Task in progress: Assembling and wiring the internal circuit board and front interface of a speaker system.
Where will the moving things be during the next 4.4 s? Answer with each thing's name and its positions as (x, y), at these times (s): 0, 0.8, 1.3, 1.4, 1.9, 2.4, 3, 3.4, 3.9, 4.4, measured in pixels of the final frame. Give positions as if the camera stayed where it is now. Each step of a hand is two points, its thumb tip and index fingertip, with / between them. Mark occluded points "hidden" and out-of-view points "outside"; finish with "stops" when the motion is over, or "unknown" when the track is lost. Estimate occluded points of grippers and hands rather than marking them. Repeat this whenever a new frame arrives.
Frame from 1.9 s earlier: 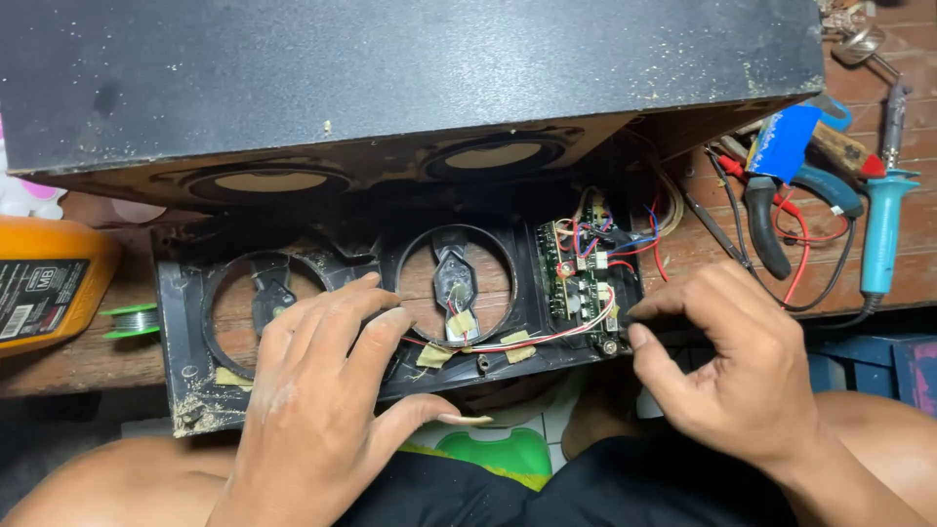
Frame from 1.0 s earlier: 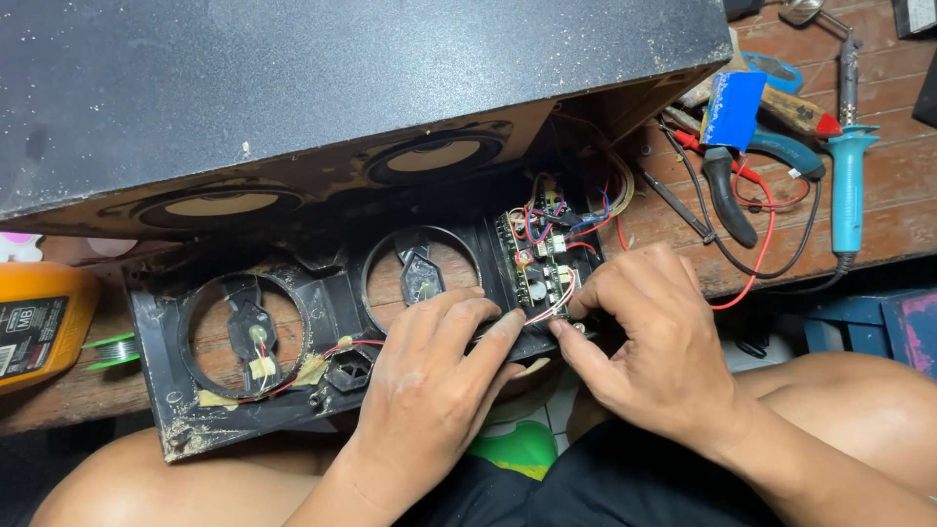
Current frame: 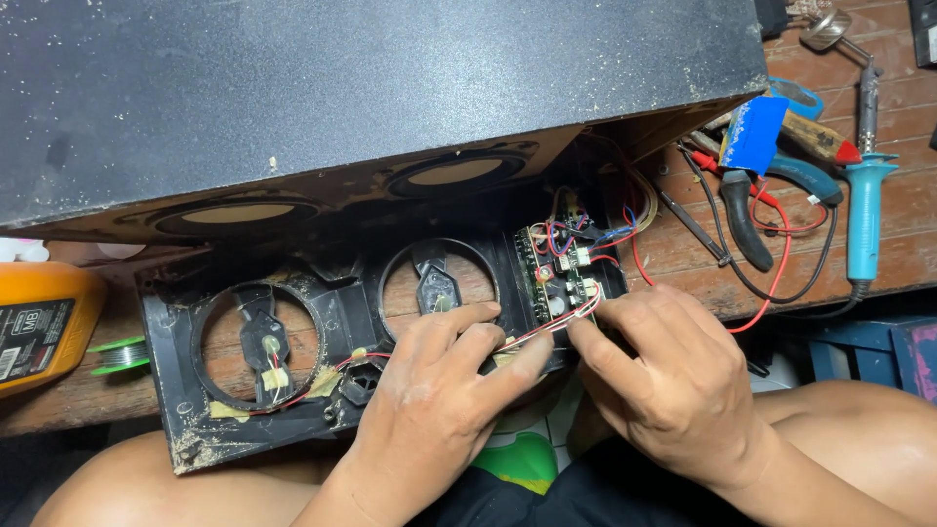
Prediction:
black plastic speaker front panel with circuit board: (366, 334) (371, 332) (380, 335) (380, 336) (367, 323) (365, 321) (362, 317) (362, 317) (368, 316) (399, 300)
left hand: (515, 366)/(544, 338) (516, 355)/(536, 344) (548, 365)/(579, 338) (528, 355)/(572, 345) (511, 354)/(552, 346) (515, 347)/(557, 334) (518, 350)/(557, 329) (520, 353)/(557, 322) (520, 350)/(559, 320) (529, 343)/(568, 318)
right hand: (584, 344)/(576, 322) (599, 308)/(605, 278) (634, 299)/(602, 292) (640, 290)/(607, 290) (621, 293)/(624, 283) (597, 356)/(595, 282) (592, 332)/(590, 286) (588, 322)/(586, 283) (592, 325)/(590, 281) (593, 365)/(621, 308)

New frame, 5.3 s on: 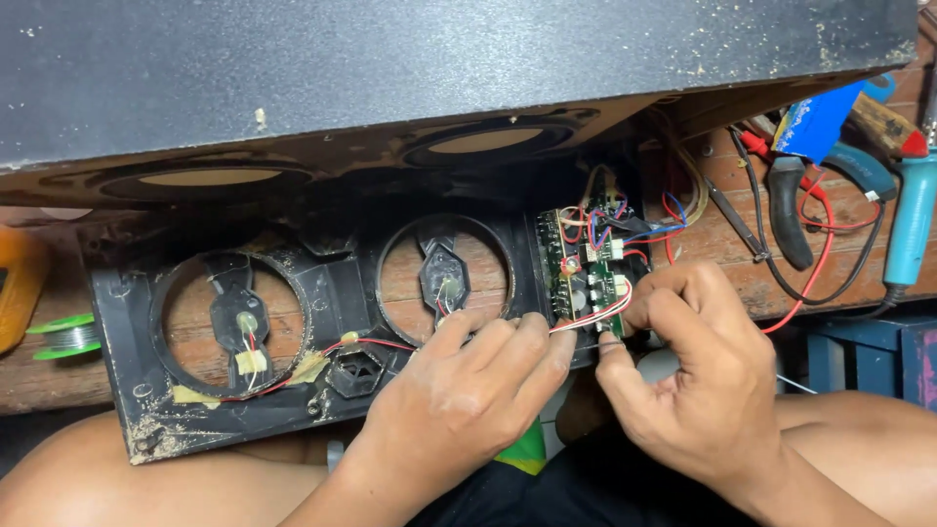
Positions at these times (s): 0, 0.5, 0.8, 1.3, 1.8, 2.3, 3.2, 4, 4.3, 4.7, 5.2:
black plastic speaker front panel with circuit board: (360, 309) (359, 309) (361, 309) (361, 311) (359, 312) (364, 312) (388, 301) (364, 306) (353, 310) stops
left hand: (544, 349)/(564, 333) (551, 355)/(566, 329) (551, 361)/(574, 330) (550, 347)/(582, 327) (555, 352)/(581, 333) (555, 352)/(581, 334) (566, 340)/(609, 339) (558, 355)/(574, 342) (545, 345)/(559, 339) (561, 354)/(550, 345) (559, 347)/(545, 350)
right hand: (616, 331)/(636, 333) (615, 332)/(634, 345) (619, 331)/(643, 345) (616, 347)/(633, 342) (638, 327)/(644, 329) (623, 320)/(651, 345) (698, 300)/(701, 264) (643, 287)/(602, 273) (629, 281)/(596, 268) (625, 292)/(589, 275) (625, 279)/(594, 276)

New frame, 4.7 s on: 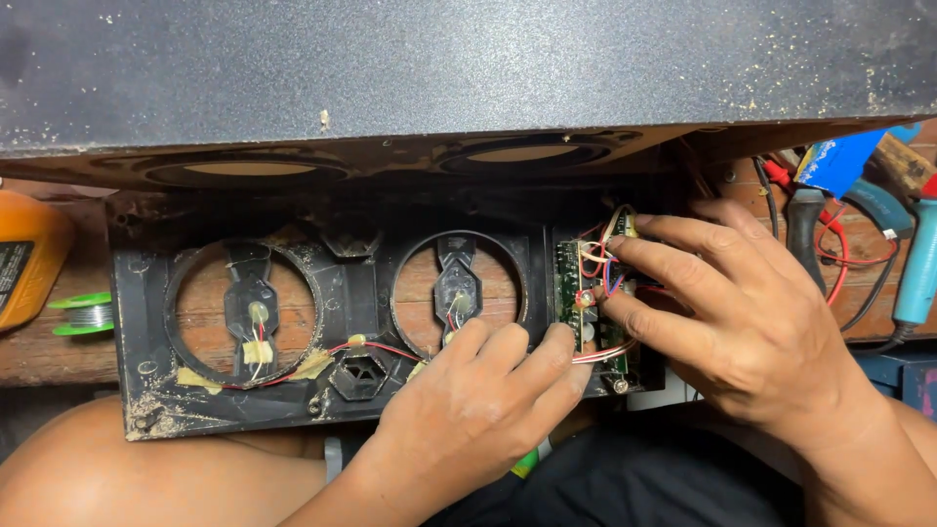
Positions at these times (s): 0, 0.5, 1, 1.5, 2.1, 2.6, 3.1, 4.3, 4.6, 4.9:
black plastic speaker front panel with circuit board: (370, 313) (376, 311) (374, 311) (378, 312) (382, 312) (383, 311) (382, 312) (403, 319) (430, 318) (453, 319)
left hand: (579, 372)/(568, 362) (578, 365)/(563, 367) (561, 361)/(569, 360) (569, 364)/(573, 361) (560, 362)/(569, 366) (568, 360)/(571, 361) (575, 360)/(577, 361) (594, 382)/(603, 377) (603, 398)/(615, 388) (600, 393)/(614, 392)
right hand: (651, 317)/(613, 296) (649, 304)/(617, 297) (647, 301)/(647, 285) (645, 285)/(636, 281) (636, 275)/(639, 292) (631, 280)/(647, 304) (635, 292)/(635, 287) (745, 312)/(787, 282) (768, 307)/(722, 275) (794, 321)/(722, 272)

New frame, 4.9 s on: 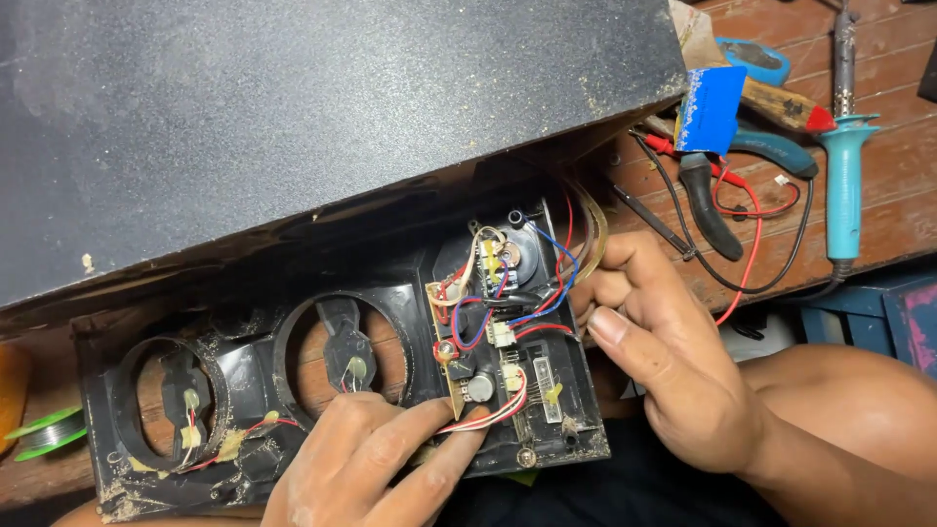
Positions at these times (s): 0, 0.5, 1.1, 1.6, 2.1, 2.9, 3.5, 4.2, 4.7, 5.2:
left hand: (465, 419)/(474, 415) (460, 436)/(479, 406) (456, 411)/(481, 391) (437, 404)/(458, 407) (418, 405)/(444, 422) (420, 407)/(434, 427) (415, 405)/(432, 425) (454, 407)/(454, 395) (441, 405)/(462, 381) (442, 409)/(461, 390)
right hand: (603, 317)/(562, 273) (572, 327)/(540, 265) (511, 374)/(509, 281) (500, 362)/(500, 299) (498, 359)/(498, 299) (519, 358)/(572, 343) (503, 364)/(544, 378) (518, 350)/(525, 326) (521, 339)/(580, 349) (511, 346)/(503, 304)

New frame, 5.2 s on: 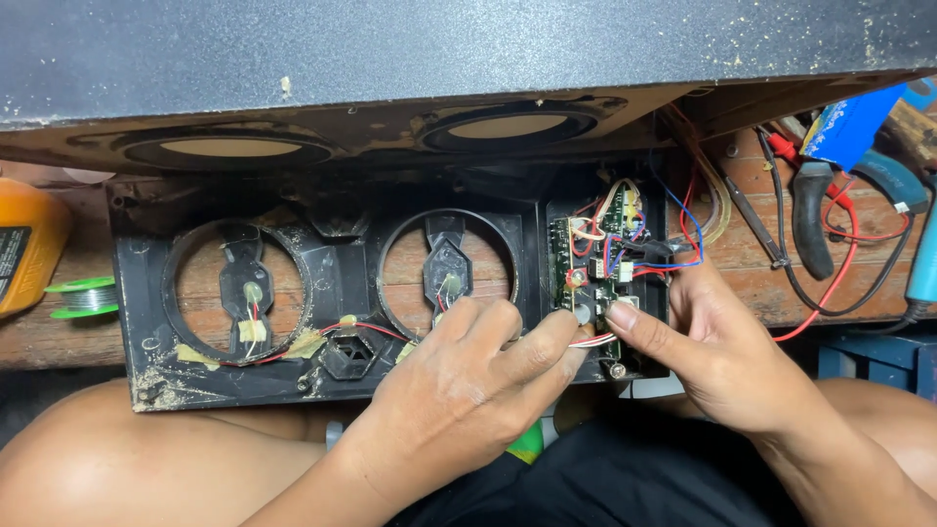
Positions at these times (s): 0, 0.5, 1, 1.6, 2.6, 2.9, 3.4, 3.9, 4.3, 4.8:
black plastic speaker front panel with circuit board: (362, 288) (360, 289) (358, 289) (366, 296) (400, 288) (390, 291) (377, 291) (369, 288) stops
left hand: (553, 350)/(574, 335) (555, 349)/(578, 332) (559, 349)/(576, 329) (549, 353)/(596, 338) (560, 352)/(598, 337) (554, 343)/(592, 336) (546, 347)/(591, 334) (558, 340)/(570, 332) (548, 341)/(550, 343) (548, 346)/(558, 322)
right hand: (611, 307)/(600, 266) (609, 306)/(671, 324) (616, 306)/(677, 317) (647, 292)/(606, 255) (656, 302)/(621, 245) (645, 302)/(615, 251) (643, 299)/(612, 245) (660, 338)/(727, 300) (602, 364)/(627, 342) (610, 356)/(626, 342)

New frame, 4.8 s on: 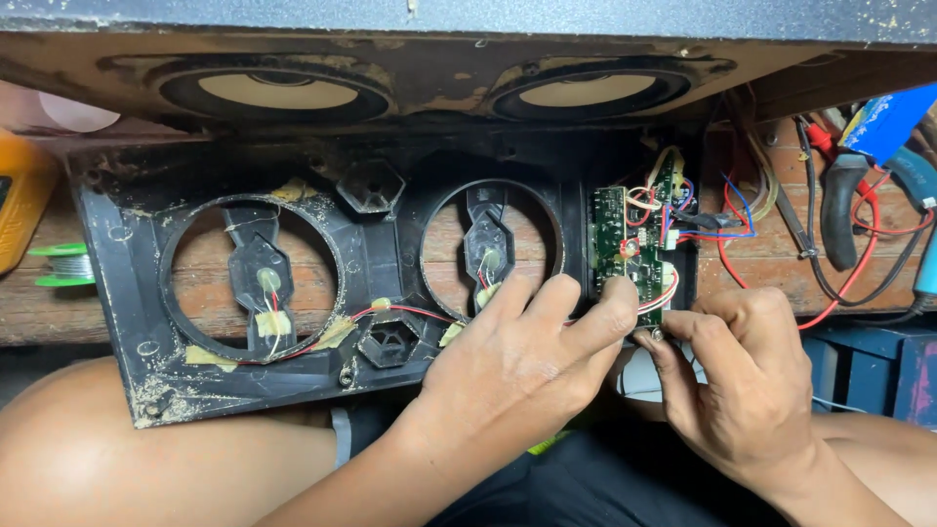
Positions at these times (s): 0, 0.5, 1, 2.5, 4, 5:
black plastic speaker front panel with circuit board: (392, 272) (397, 274) (398, 272) (408, 276) (448, 283) (421, 280)
left hand: (614, 327)/(616, 302) (606, 321)/(615, 313) (608, 315)/(609, 322) (623, 303)/(615, 318) (628, 350)/(637, 340) (625, 350)/(625, 327)
right hand: (653, 334)/(667, 320) (681, 329)/(690, 322) (672, 307)/(681, 328) (676, 309)/(685, 324) (708, 356)/(786, 204) (684, 253)/(702, 186)

